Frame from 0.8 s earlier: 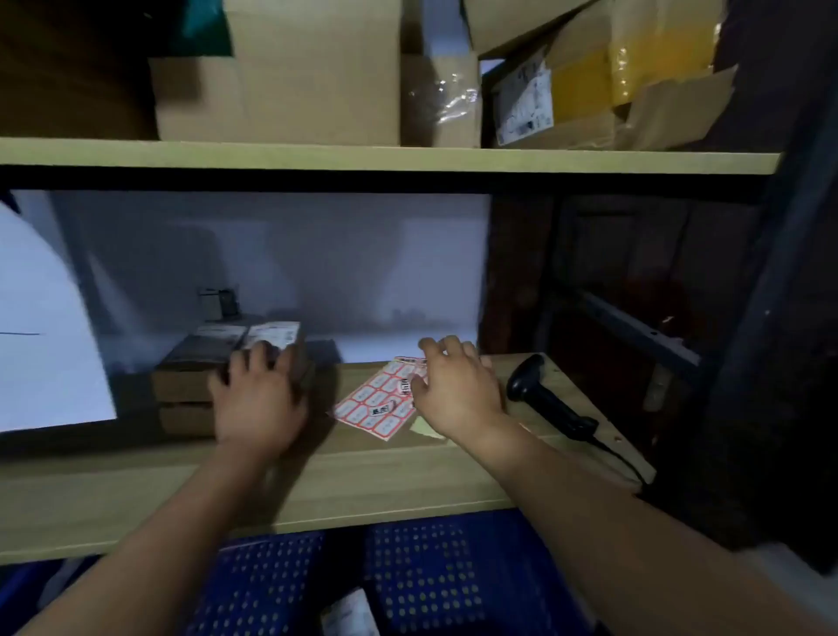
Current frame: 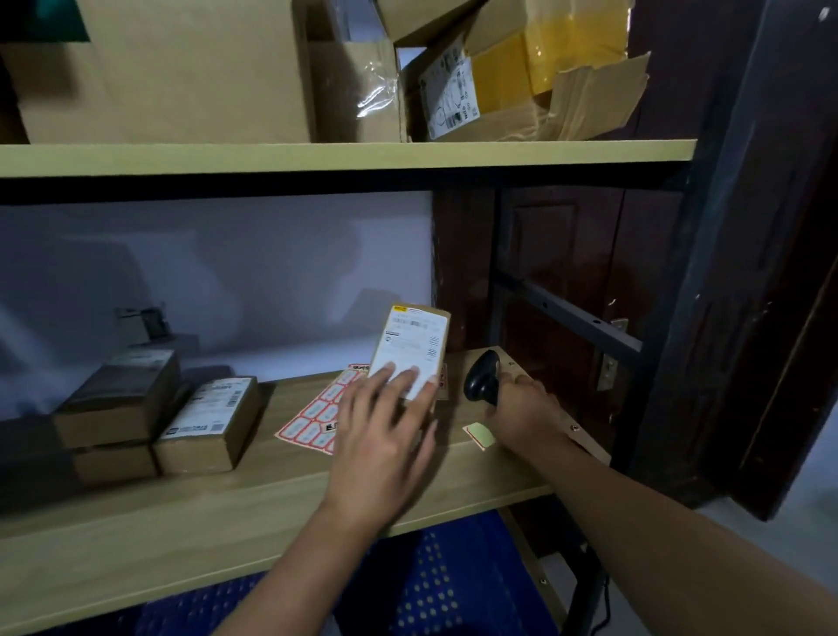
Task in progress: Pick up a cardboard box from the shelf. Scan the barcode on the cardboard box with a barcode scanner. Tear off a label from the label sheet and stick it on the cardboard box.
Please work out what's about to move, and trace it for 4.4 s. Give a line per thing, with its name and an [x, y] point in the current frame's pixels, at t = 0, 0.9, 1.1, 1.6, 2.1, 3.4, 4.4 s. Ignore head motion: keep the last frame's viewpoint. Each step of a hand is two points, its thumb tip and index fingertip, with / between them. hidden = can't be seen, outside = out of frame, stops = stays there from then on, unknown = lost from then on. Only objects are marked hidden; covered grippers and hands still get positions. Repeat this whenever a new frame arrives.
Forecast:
small cardboard box with white and yellow shipping label: [407, 361] [308, 351] [305, 352] [279, 378] [263, 400] [243, 425] [230, 480]
black handheld barcode scanner: [501, 392] [348, 365] [352, 366] [443, 388] [473, 397] [478, 410] [478, 410]
small red-bordered sticker label: hidden hidden hidden hidden hidden [303, 392] [238, 519]
left hand: [428, 420]/[422, 378] [353, 426]/[328, 380] [344, 422]/[325, 382] [309, 440]/[297, 399] [288, 468]/[280, 429] [280, 486]/[261, 450] [264, 557]/[199, 519]
right hand: [496, 402]/[504, 377] [335, 324]/[343, 376] [342, 331]/[346, 373] [433, 405]/[451, 366] [461, 416]/[478, 372] [308, 408]/[316, 403] [241, 535]/[270, 485]

